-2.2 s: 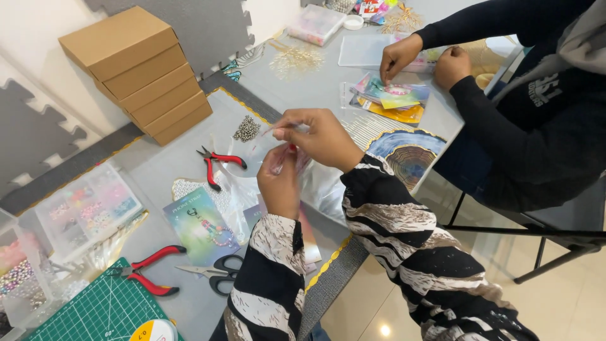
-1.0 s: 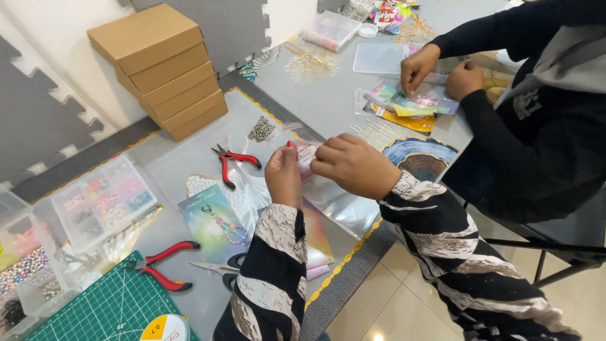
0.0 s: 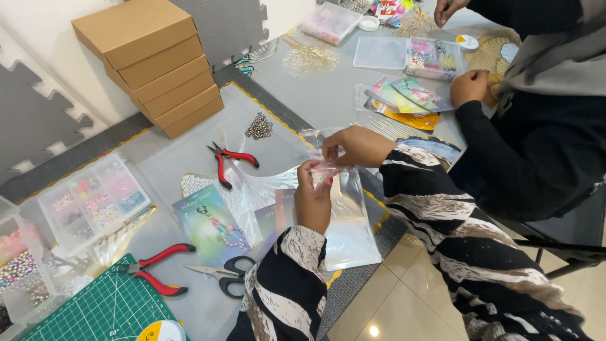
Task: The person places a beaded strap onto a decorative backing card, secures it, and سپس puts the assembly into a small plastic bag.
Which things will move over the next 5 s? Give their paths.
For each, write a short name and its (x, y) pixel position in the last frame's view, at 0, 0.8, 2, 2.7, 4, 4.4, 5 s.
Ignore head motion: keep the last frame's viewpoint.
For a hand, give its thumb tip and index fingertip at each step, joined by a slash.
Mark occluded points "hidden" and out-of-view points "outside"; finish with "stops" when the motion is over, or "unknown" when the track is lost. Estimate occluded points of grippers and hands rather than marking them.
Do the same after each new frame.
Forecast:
pink backing card with beaded strap attached: outside outside outside outside (140, 340) outside outside
small clear plastic bag: (341, 199) (403, 48) outside outside outside outside outside
pack of clear plastic bags: (345, 210) (343, 198) (286, 233) stops
left hand: (328, 180)/(317, 162) (331, 179)/(299, 152) outside outside outside outside outside
right hand: (335, 162)/(325, 156) (406, 19)/(406, 33) outside/(159, 325) outside outside/(139, 338) outside/(95, 337) outside

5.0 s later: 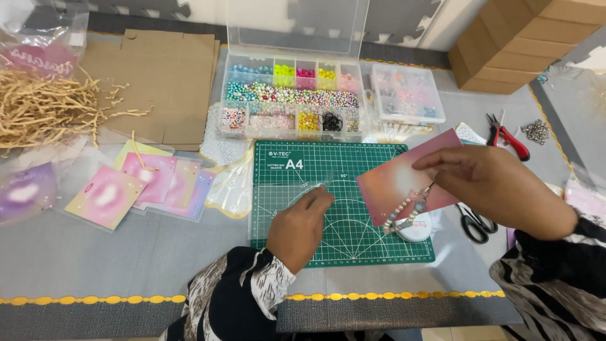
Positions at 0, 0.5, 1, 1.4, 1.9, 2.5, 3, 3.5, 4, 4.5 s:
pink backing card with beaded strap attached: (409, 179) (400, 192) (416, 200) (399, 170) (384, 201) (387, 217) (386, 212) (375, 222) (362, 210) (360, 209)
small clear plastic bag: (289, 207) (292, 189) (297, 194) (293, 191) (296, 188) (296, 186) (302, 188) (305, 181) stops
left hand: (317, 210)/(332, 199) (315, 209)/(324, 209) (329, 211)/(334, 201) (321, 213)/(334, 206) (329, 218)/(328, 211) (329, 219)/(335, 201) (326, 222)/(344, 199) (330, 219)/(348, 197) (340, 217)/(353, 197) (343, 217)/(353, 193)
right hand: (433, 176)/(418, 174) (424, 182)/(411, 178) (432, 201)/(425, 199) (426, 171)/(413, 169) (408, 218)/(395, 206) (408, 234)/(394, 217) (405, 233)/(394, 212) (393, 241)/(381, 221) (385, 225)/(377, 199) (376, 254)/(365, 250)

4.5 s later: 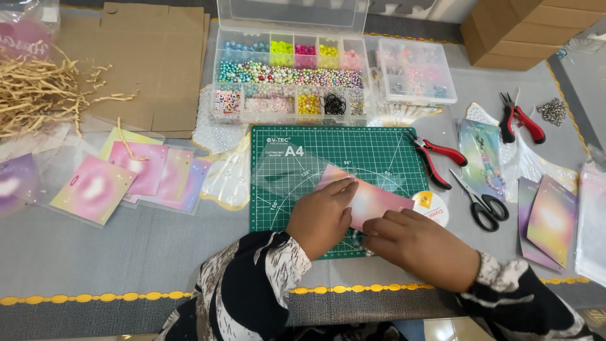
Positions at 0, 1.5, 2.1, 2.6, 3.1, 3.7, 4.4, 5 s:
pink backing card with beaded strap attached: (365, 202) (364, 208) (358, 207) (364, 208) (336, 197) (318, 192) (372, 219) (366, 170)
small clear plastic bag: (308, 175) (306, 174) (307, 175) (314, 177) (318, 188) (318, 192) (372, 217) (367, 176)
left hand: (346, 209)/(356, 183) (343, 207)/(357, 185) (345, 211)/(360, 189) (345, 216)/(362, 193) (357, 224)/(375, 198) (364, 220)/(377, 183) (369, 192)/(364, 170) (337, 188)/(354, 179)
right hand: (381, 248)/(369, 243) (386, 235)/(380, 216) (377, 216)/(362, 202) (421, 238)/(399, 222) (380, 235)/(369, 221) (369, 227)/(364, 206) (408, 199)/(385, 189) (397, 183)/(385, 175)

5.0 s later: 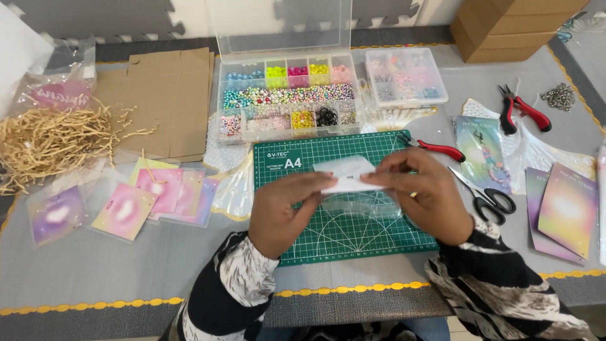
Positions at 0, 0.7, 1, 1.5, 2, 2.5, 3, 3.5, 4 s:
pink backing card with beaded strap attached: (347, 174) (346, 215) (345, 216) (345, 216) (344, 217) (345, 216) (345, 216) (347, 223) (347, 225)
small clear plastic bag: (349, 180) (346, 219) (345, 219) (345, 219) (344, 223) stops
left hand: (323, 193)/(335, 184) (315, 281)/(333, 263) (309, 295)/(328, 268) (307, 297)/(325, 268) (311, 295)/(325, 268) (315, 279)/(333, 263) (323, 275)/(326, 266) (327, 281)/(327, 275) (329, 280)/(327, 276)
right hand: (380, 185)/(366, 178) (356, 284)/(348, 268) (332, 282)/(330, 275) (334, 279)/(336, 280) (380, 292)/(376, 297) (541, 249)/(524, 226) (405, 265)/(386, 254) (385, 279)/(381, 264) (383, 272)/(378, 266)

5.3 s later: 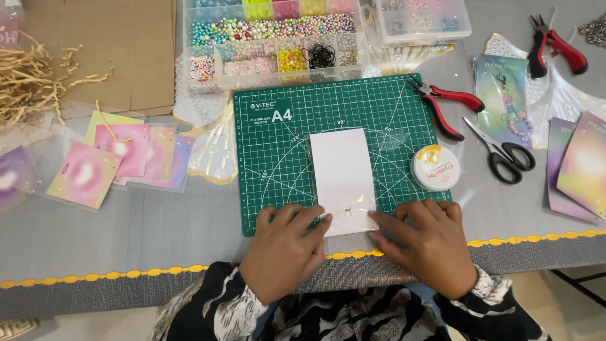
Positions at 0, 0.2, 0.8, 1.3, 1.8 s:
pink backing card with beaded strap attached: (344, 182) (342, 180) (337, 179) (337, 172) (340, 155)
small clear plastic bag: (344, 182) (342, 180) (337, 179) (337, 172) (340, 155)
left hand: (321, 246)/(328, 221) (329, 242)/(328, 218) (332, 226)/(330, 219) (312, 134)/(312, 128) (327, 187)/(324, 147)
right hand: (373, 230)/(373, 215) (374, 230)/(374, 213) (377, 214)/(374, 204) (363, 125)/(361, 121) (363, 163)/(352, 143)

